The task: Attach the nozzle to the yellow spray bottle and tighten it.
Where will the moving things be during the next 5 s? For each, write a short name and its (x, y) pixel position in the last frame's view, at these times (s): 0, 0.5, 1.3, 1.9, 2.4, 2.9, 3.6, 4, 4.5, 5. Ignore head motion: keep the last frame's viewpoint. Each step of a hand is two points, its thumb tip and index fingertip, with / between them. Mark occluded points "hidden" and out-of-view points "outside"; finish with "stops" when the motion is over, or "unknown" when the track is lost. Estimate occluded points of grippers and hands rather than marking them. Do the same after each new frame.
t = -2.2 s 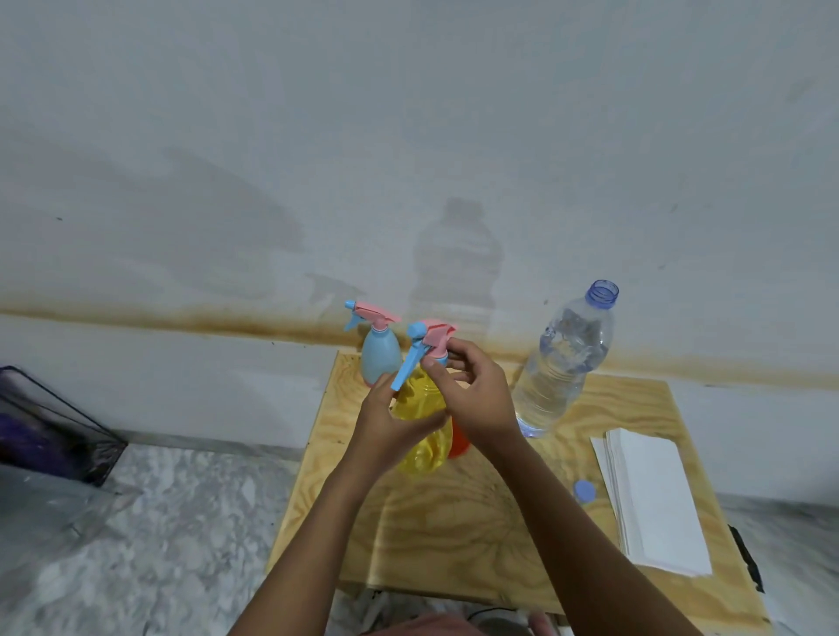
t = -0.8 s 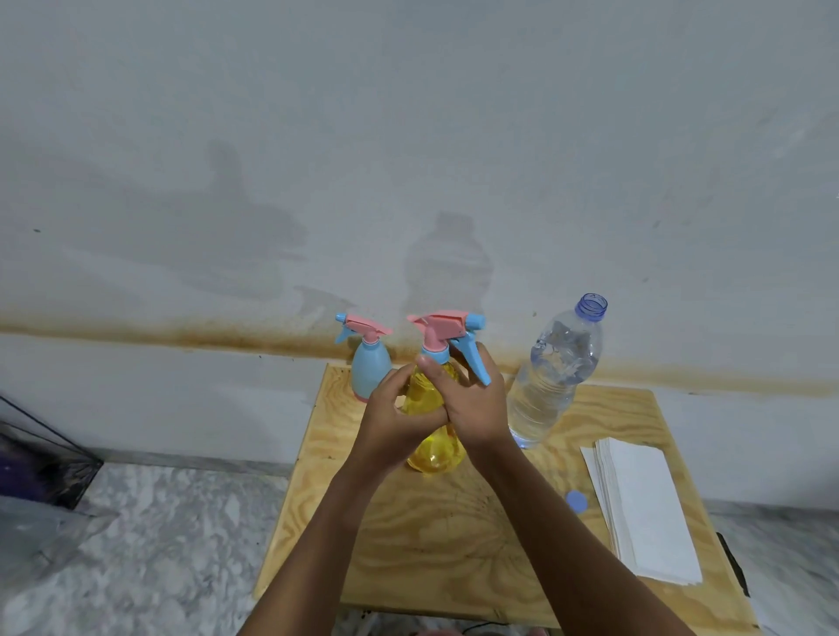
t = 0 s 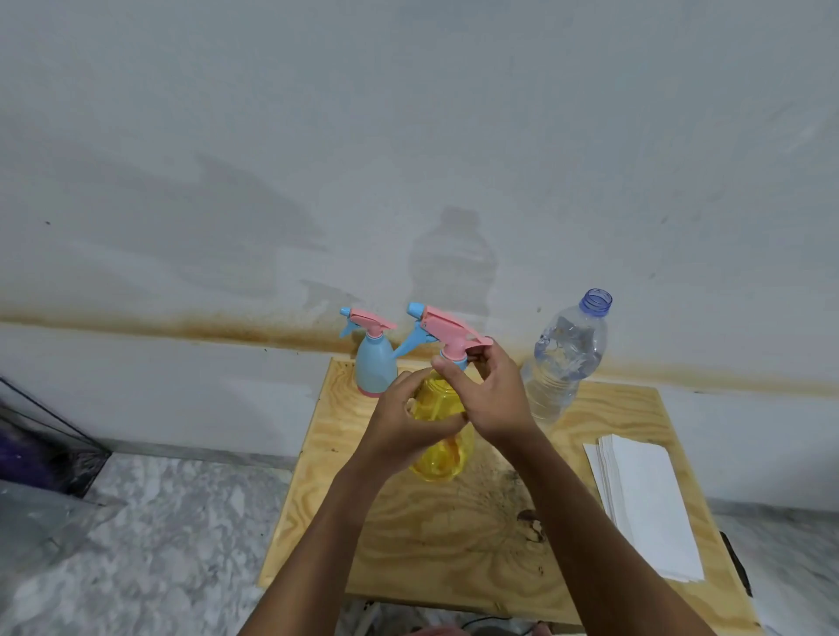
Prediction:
yellow spray bottle: (439, 437) (449, 444) (476, 504) (469, 529) (473, 525) (477, 525) (430, 454) (420, 385) (433, 354) (427, 366)
pink and blue spray nozzle: (447, 330) (453, 341) (438, 393) (401, 428) (407, 423) (419, 418) (426, 380) (416, 317) (430, 312) (425, 328)
left hand: (468, 414)/(460, 368) (475, 426)/(463, 389) (384, 474)/(348, 443) (370, 496)/(323, 467) (373, 493)/(330, 473) (369, 491)/(329, 465) (452, 454)/(436, 412) (444, 381)/(429, 346) (447, 355)/(433, 333) (433, 373)/(430, 351)
right hand: (434, 358)/(446, 345) (448, 368)/(436, 362) (418, 408)/(410, 414) (394, 442)/(386, 449) (396, 431)/(394, 444) (405, 427)/(408, 434) (416, 395)/(412, 379) (447, 369)/(440, 354) (455, 361)/(450, 338) (449, 366)/(443, 350)

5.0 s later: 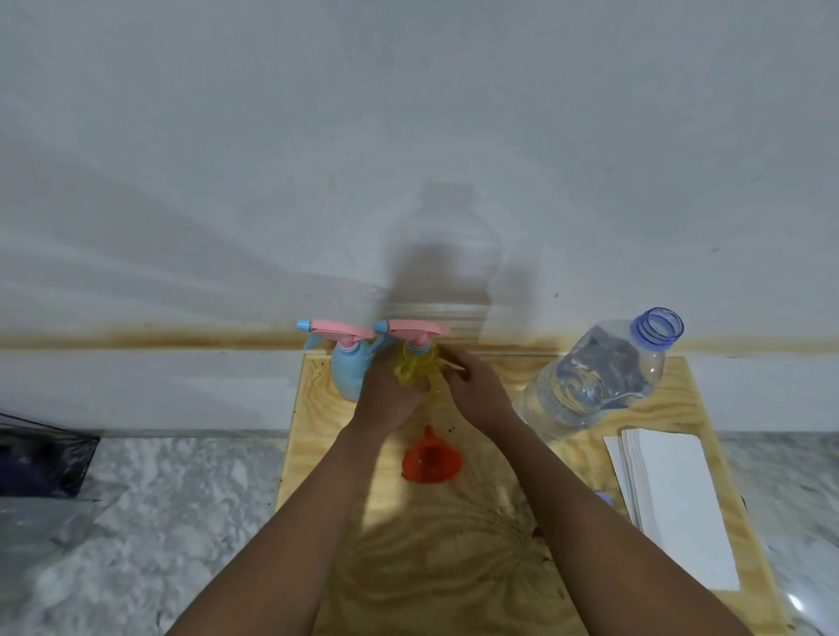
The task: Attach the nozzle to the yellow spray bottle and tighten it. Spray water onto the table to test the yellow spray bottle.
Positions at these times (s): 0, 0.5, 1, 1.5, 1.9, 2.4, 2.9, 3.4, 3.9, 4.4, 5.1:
blue bottle cap: (604, 500) (604, 500) (604, 500) (604, 500) (595, 503) (685, 396) (657, 321) (657, 321) (649, 319) (655, 319) (659, 321)
left hand: (426, 381)/(420, 354) (421, 373)/(413, 337) (432, 397)/(409, 356) (676, 399)/(586, 324) (663, 381)/(589, 323) (668, 384)/(594, 324) (658, 384)/(584, 324) (658, 383)/(589, 323) stops
right hand: (445, 370)/(436, 347) (448, 372)/(441, 345) (511, 436)/(500, 417) (614, 516)/(607, 494) (602, 509)/(593, 493) (681, 414)/(682, 378) (669, 329)/(644, 288) (662, 333)/(640, 284) (636, 332)/(650, 301) (628, 329)/(628, 281) (654, 334)/(645, 281)

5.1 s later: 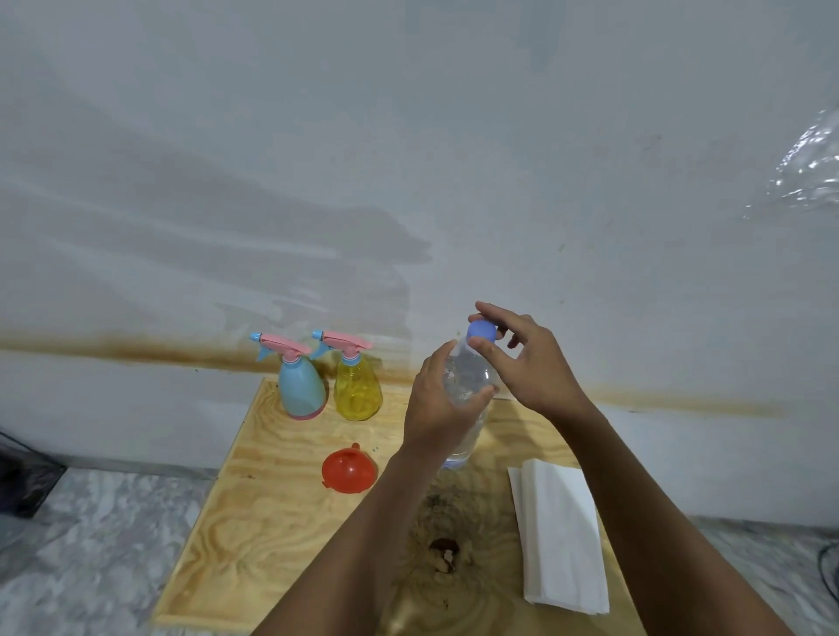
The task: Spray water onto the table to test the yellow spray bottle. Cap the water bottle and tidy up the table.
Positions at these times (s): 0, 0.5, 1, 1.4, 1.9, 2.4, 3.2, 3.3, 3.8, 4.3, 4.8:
clear plastic water bottle: (468, 391) (466, 392) (467, 394) (461, 396) (464, 392) (471, 390) (469, 352) stops
blue bottle cap: (482, 332) (481, 333) (482, 335) (480, 336) (482, 334) (492, 333) (484, 297) (487, 294) (485, 290) stops
red funnel: (349, 469) (349, 469) (349, 469) (349, 469) (357, 467) (376, 436) (400, 405) stops
left hand: (493, 385)/(456, 342) (496, 386)/(459, 341) (494, 387)/(458, 342) (396, 408)/(368, 382) (342, 456)/(346, 451) (360, 440)/(364, 440) (406, 435)/(404, 427) (411, 435)/(406, 426) (404, 420)/(388, 415) (475, 534)/(458, 503) (485, 551)/(460, 511)
right hand: (475, 338)/(474, 304) (459, 328)/(475, 313) (489, 340)/(489, 325) (451, 414)/(481, 370) (438, 411)/(479, 369) (446, 401)/(485, 367) (446, 359)/(485, 332) (447, 359)/(486, 331) (442, 357)/(487, 328) (542, 492)/(546, 487) (538, 549)/(546, 546)

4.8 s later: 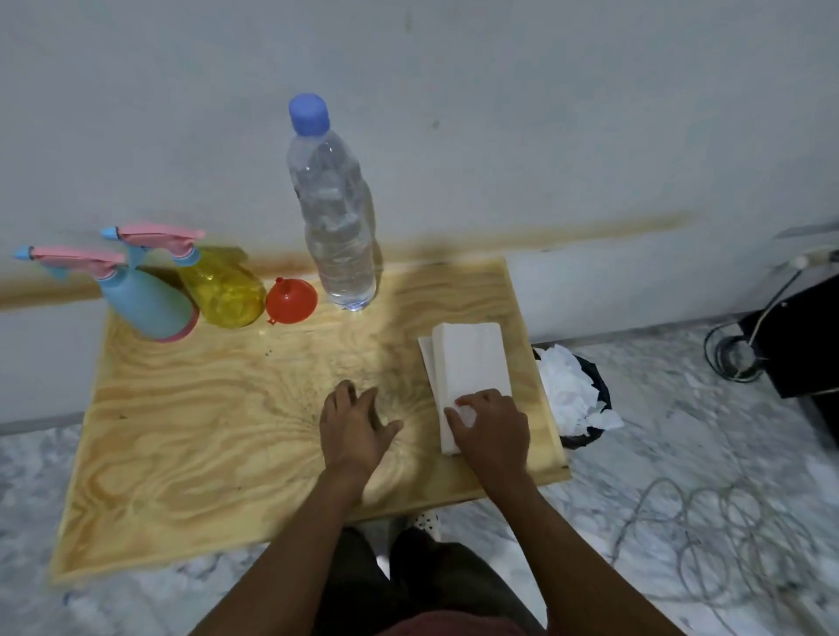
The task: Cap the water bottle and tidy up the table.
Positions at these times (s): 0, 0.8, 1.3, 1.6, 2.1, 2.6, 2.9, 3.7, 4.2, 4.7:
white paper towel sheet: (473, 378) (486, 375) (498, 335) (487, 313) (492, 323) (458, 337) (395, 367) (176, 461) (146, 396) (162, 392)
left hand: (401, 422)/(373, 392) (404, 421)/(375, 389) (401, 420)/(374, 390) (402, 420)/(374, 388) (402, 420)/(374, 387) (390, 418)/(374, 402) (346, 359)/(388, 370) (197, 458)/(188, 490) (116, 472)/(79, 456) (136, 475)/(87, 438)
right hand: (449, 409)/(459, 403) (506, 348)/(505, 345) (531, 300)/(527, 298) (512, 280)/(508, 282) (540, 265)/(529, 276) (529, 260)/(516, 265) (442, 309)/(437, 304) (194, 433)/(190, 459) (168, 373)/(156, 360) (173, 410)/(179, 388)

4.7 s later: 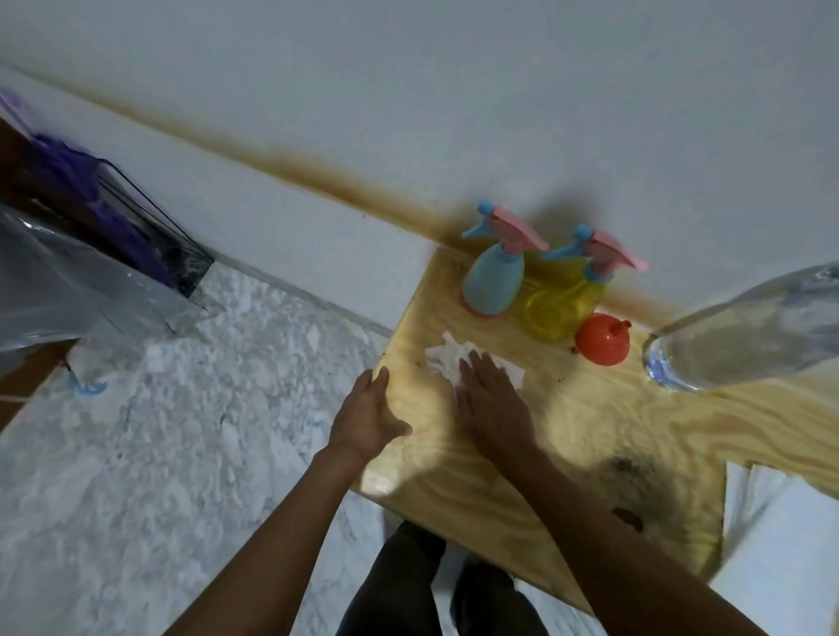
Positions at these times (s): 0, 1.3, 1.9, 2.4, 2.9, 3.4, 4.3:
white paper towel sheet: (461, 363) (442, 361) (424, 401) (606, 451) outside outside outside
left hand: (413, 425)/(383, 363) (409, 424)/(382, 364) (414, 428)/(388, 369) (513, 428)/(493, 370) (797, 601)/(795, 534) (821, 600)/(804, 524) (814, 595)/(802, 519)
right hand: (464, 386)/(466, 362) (441, 387)/(433, 363) (433, 415)/(421, 403) (626, 457)/(610, 446) outside outside outside

